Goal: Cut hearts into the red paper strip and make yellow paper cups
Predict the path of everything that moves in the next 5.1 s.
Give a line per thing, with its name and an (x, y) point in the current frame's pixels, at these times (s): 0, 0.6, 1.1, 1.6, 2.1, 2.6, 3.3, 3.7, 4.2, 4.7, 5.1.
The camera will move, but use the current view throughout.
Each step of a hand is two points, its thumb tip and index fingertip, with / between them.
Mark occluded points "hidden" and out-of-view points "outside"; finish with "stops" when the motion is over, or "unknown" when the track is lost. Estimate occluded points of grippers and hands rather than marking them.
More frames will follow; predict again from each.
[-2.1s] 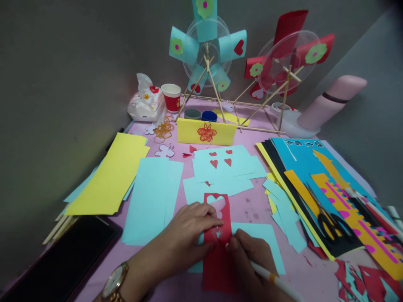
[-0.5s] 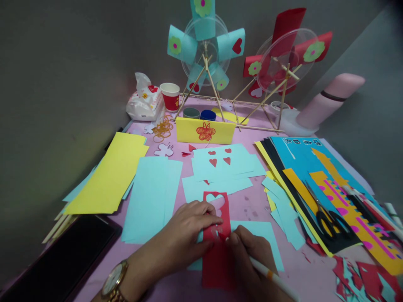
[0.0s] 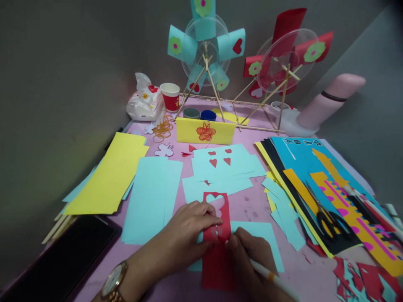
right hand: (230, 236)/(238, 261) (229, 234)/(235, 257) (229, 235)/(237, 261) (231, 234)/(242, 260) (233, 232)/(245, 259) (230, 235)/(237, 261) (231, 235)/(243, 264) (228, 233)/(238, 260) (238, 229)/(242, 256) (238, 230)/(244, 257) (238, 230)/(246, 257)

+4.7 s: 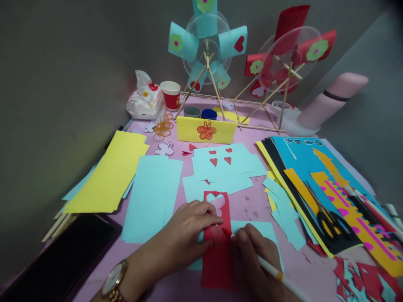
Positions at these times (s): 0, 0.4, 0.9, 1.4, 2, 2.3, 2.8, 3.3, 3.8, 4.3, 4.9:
red paper strip with heart cutouts: (217, 239) (217, 239) (217, 239) (217, 239) (219, 247) (264, 265) (251, 250) (246, 240) (244, 240) stops
white marker with red tip: (268, 266) (269, 266) (268, 262) (263, 294) outside outside outside outside outside (268, 269) (297, 275)
left hand: (206, 240)/(227, 230) (205, 240)/(227, 229) (207, 242)/(226, 228) (204, 243)/(224, 228) (212, 238)/(224, 223) (203, 226)/(209, 209) (221, 225)/(232, 213) (231, 260)/(243, 250) (236, 288)/(245, 265) (240, 301)/(244, 266) (235, 291)/(245, 266)
right hand: (238, 230)/(244, 256) (239, 230)/(246, 256) (244, 230)/(240, 253) (244, 270)/(235, 270) outside/(222, 291) outside outside/(257, 289) outside/(254, 286) outside/(253, 291) (256, 247)/(250, 244) (278, 248)/(275, 243)

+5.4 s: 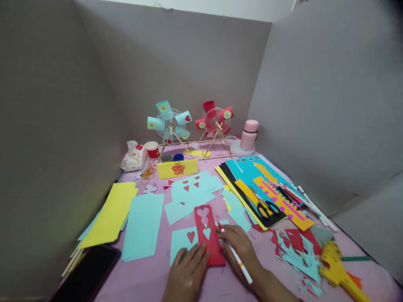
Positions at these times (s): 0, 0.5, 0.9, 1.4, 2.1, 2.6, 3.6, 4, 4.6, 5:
left hand: (198, 266)/(210, 255) (200, 265)/(211, 255) (201, 265)/(211, 255) (201, 266)/(211, 255) (197, 240)/(200, 221) (201, 254)/(206, 224) stops
right hand: (223, 239)/(218, 241) (219, 243)/(215, 248) stops

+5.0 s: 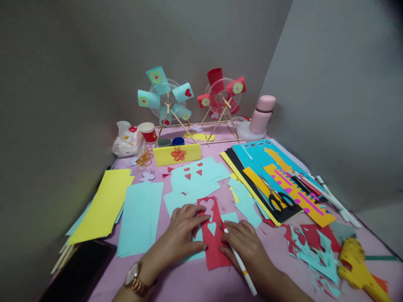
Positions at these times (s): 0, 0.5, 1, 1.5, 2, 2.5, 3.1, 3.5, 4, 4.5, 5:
white marker with red tip: (238, 257) (238, 256) (238, 235) (233, 248) (246, 238) (237, 239) stops
left hand: (205, 247)/(212, 220) (209, 238)/(215, 220) (205, 244)/(213, 221) (207, 244)/(212, 222) (209, 246)/(216, 222) (209, 246)/(215, 224) (210, 243)/(217, 222) stops
right hand: (224, 241)/(221, 245) (223, 241)/(221, 245) (218, 222)/(218, 230) (219, 236)/(214, 240) (223, 221)/(227, 236) (218, 222)/(222, 239) (216, 222)/(223, 238) (216, 224)/(223, 240) (215, 224)/(221, 241) stops

